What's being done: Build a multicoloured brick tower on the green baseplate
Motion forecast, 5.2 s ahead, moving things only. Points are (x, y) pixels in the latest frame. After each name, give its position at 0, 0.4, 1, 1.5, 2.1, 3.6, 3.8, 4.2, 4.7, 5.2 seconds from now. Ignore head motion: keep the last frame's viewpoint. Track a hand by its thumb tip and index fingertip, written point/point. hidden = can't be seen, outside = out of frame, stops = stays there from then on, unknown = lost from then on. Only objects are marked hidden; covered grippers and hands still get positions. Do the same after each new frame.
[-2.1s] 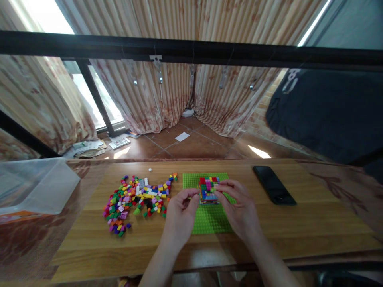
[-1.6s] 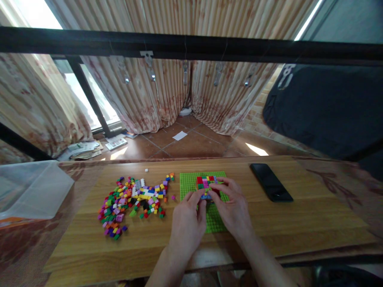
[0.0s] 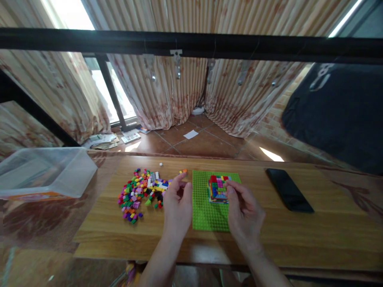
small lavender brick: hidden hidden hidden (191, 185) (219, 191) stops
left hand: (192, 184)/(190, 175) (149, 180)/(148, 177) (141, 185)/(142, 179) (155, 185)/(157, 180) (207, 198)/(211, 194) (213, 201)/(220, 188) (213, 201)/(220, 189) (214, 201)/(221, 189) (213, 201)/(218, 189) (213, 202)/(217, 189)
right hand: (231, 190)/(225, 184) (189, 205)/(182, 203) (179, 191)/(173, 184) (190, 188)/(187, 183) (219, 193)/(216, 190) (223, 192)/(218, 192) (223, 193)/(218, 192) (222, 192)/(216, 192) (221, 189)/(219, 189) (220, 190)/(215, 189)

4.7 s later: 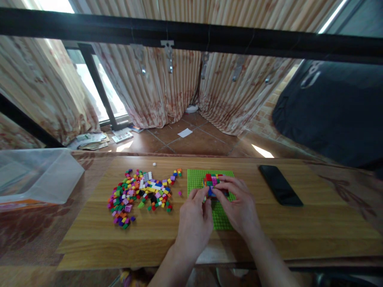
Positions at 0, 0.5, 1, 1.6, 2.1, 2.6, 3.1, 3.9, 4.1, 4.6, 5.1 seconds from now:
small dark blue brick: hidden hidden hidden hidden hidden (164, 192) (172, 188) (237, 177) (225, 187) (214, 190) (213, 190)
small yellow brick: hidden hidden hidden hidden hidden hidden (165, 191) (197, 185) (202, 187) (205, 189) (205, 190)
left hand: (208, 201)/(213, 188) (208, 202)/(212, 188) (197, 195)/(200, 185) (140, 185)/(139, 180) (130, 188)/(130, 182) (130, 189)/(131, 183) (166, 190)/(165, 187) (200, 185)/(196, 185) (206, 188)/(201, 186) (209, 189)/(206, 188) (209, 191)/(207, 190)
right hand: (216, 188)/(214, 189) (215, 190)/(210, 189) (233, 184)/(229, 181) (177, 213)/(172, 211) (176, 196)/(172, 194) (164, 194)/(163, 194) (173, 191)/(170, 186) (239, 179)/(236, 174) (230, 188)/(223, 185) (220, 191)/(212, 192) (219, 191)/(213, 194)

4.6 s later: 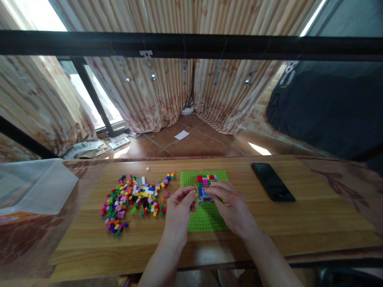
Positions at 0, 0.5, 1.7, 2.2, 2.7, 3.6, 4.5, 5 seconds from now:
small yellow brick: (196, 191) (196, 192) (210, 192) (205, 194) hidden hidden (204, 193) (204, 193)
left hand: (198, 191)/(197, 190) (198, 192)/(198, 192) (195, 194)/(195, 192) (204, 194)/(199, 189) (204, 191)/(201, 188) (204, 188)/(200, 184) (195, 184)/(195, 187) (198, 203)/(197, 194)
right hand: (210, 192)/(202, 194) (210, 192)/(204, 196) (214, 194)/(211, 195) (208, 196)/(204, 196) (209, 194)/(207, 198) (209, 186)/(211, 169) (223, 175)/(218, 168) (218, 180)/(210, 174)

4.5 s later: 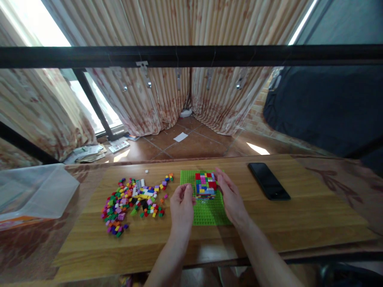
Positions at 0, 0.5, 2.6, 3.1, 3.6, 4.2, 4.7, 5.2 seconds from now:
left hand: (192, 185)/(193, 188) (196, 203)/(195, 195) (199, 266)/(203, 241) (208, 263)/(204, 247) (197, 267)/(200, 238) (197, 267)/(196, 242) stops
right hand: (219, 175)/(215, 169) (214, 180)/(207, 175) (143, 268)/(132, 263) (128, 227)/(121, 233) (194, 254)/(187, 248) (212, 212)/(207, 211) (210, 212)/(207, 211) (211, 215)/(208, 216)

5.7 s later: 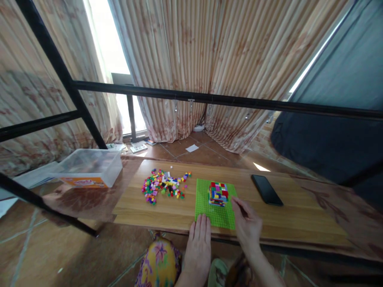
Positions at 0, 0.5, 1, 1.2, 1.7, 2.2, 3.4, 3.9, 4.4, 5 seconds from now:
right hand: (230, 205)/(227, 201) (184, 234)/(181, 232) (182, 199)/(180, 195) (185, 200)/(184, 196) (180, 196)/(178, 192) (182, 199)/(178, 193) (180, 179)/(178, 179) (173, 170)/(171, 168) (168, 178)/(165, 178) (165, 185)/(166, 181)

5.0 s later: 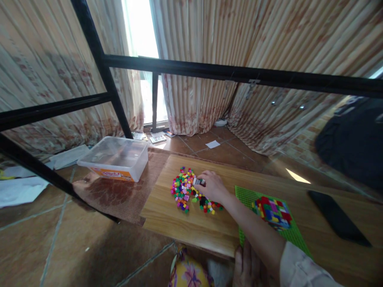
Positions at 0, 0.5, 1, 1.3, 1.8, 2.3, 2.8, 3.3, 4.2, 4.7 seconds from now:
flat grey brick plate: (198, 182) (217, 197) (254, 226) (337, 246) (304, 223) (298, 221) (296, 221) (292, 219) (290, 222) (289, 224)
left hand: (264, 268)/(260, 252) (257, 270)/(259, 252) (259, 274)/(261, 253) (254, 269)/(259, 243) (274, 244)/(280, 216) (268, 235)/(282, 215) (270, 237)/(279, 215) (269, 235)/(281, 215) (272, 236)/(284, 214) outside/(221, 272)
right hand: (196, 186)/(196, 181) (197, 185)/(198, 183) (244, 220)/(238, 214) (322, 240)/(305, 229) (296, 220)/(286, 217) (296, 221)/(286, 215) (296, 219)/(287, 215) (291, 215)/(284, 214) (303, 220)/(290, 218) (300, 245)/(291, 224)

